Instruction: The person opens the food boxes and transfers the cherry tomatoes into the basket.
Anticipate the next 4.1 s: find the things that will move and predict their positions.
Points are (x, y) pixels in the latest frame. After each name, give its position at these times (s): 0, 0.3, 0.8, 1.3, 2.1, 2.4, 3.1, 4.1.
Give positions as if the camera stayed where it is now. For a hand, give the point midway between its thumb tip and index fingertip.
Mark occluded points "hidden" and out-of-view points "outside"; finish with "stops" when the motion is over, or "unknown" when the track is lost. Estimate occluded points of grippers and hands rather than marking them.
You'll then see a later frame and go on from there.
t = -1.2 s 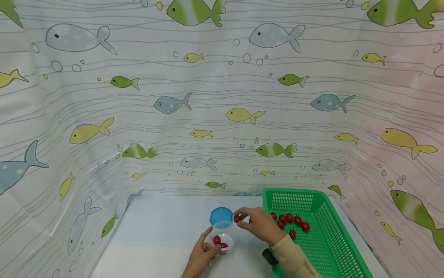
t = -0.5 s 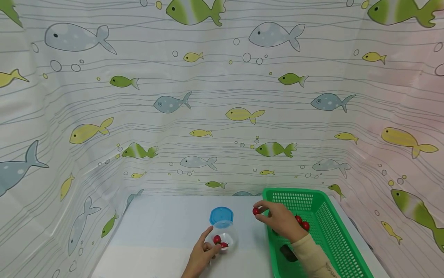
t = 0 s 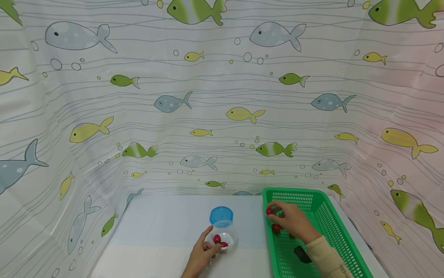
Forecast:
red cherry tomato: (269, 212) (274, 216) hidden hidden (296, 266) stops
right hand: (264, 215) (270, 218) (275, 229) (276, 232) (275, 231) (272, 226) (263, 217) (240, 212)

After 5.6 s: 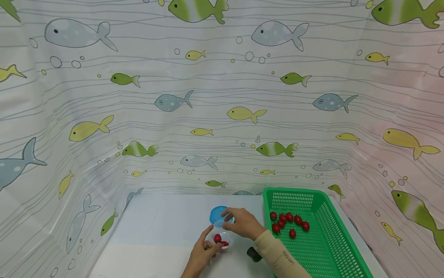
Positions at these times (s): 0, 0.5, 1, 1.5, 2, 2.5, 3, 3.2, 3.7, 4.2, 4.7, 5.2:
red cherry tomato: (217, 238) (217, 238) (217, 238) (217, 238) (217, 238) (217, 238) (218, 238) (219, 238) (220, 235) (221, 229) (229, 216) (239, 208)
right hand: (217, 223) (212, 232) (211, 239) (212, 243) (214, 241) (213, 241) (213, 241) (213, 240) (214, 238) (215, 232) (224, 219) (235, 210)

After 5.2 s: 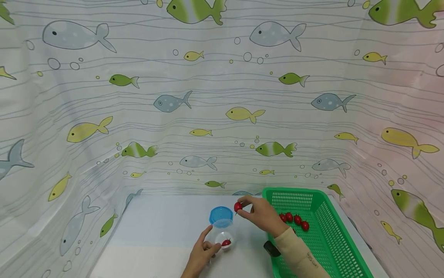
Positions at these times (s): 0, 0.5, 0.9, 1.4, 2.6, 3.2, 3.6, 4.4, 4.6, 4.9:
red cherry tomato: (238, 207) (255, 202) (271, 206) (283, 219) (288, 239) stops
right hand: (234, 209) (251, 204) (267, 208) (279, 221) (280, 234) (279, 230) (277, 223) (260, 211) (255, 207) (248, 204)

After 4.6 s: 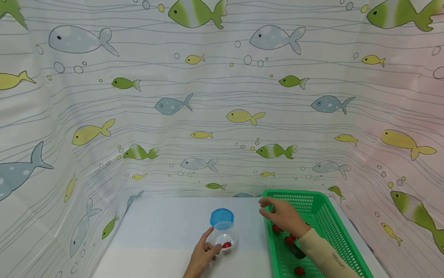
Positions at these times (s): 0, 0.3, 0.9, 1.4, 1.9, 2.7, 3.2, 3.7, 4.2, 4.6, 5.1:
right hand: (256, 209) (249, 206) (238, 207) (228, 213) (222, 226) (220, 243) stops

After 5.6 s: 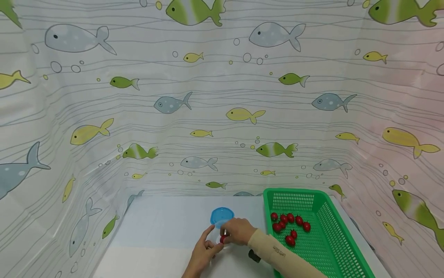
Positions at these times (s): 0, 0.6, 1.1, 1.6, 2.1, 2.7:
red cherry tomato: (223, 239) (224, 232) (230, 226) (238, 219) (258, 210) (283, 212)
right hand: (218, 242) (219, 235) (226, 228) (235, 220) (255, 212) (280, 214)

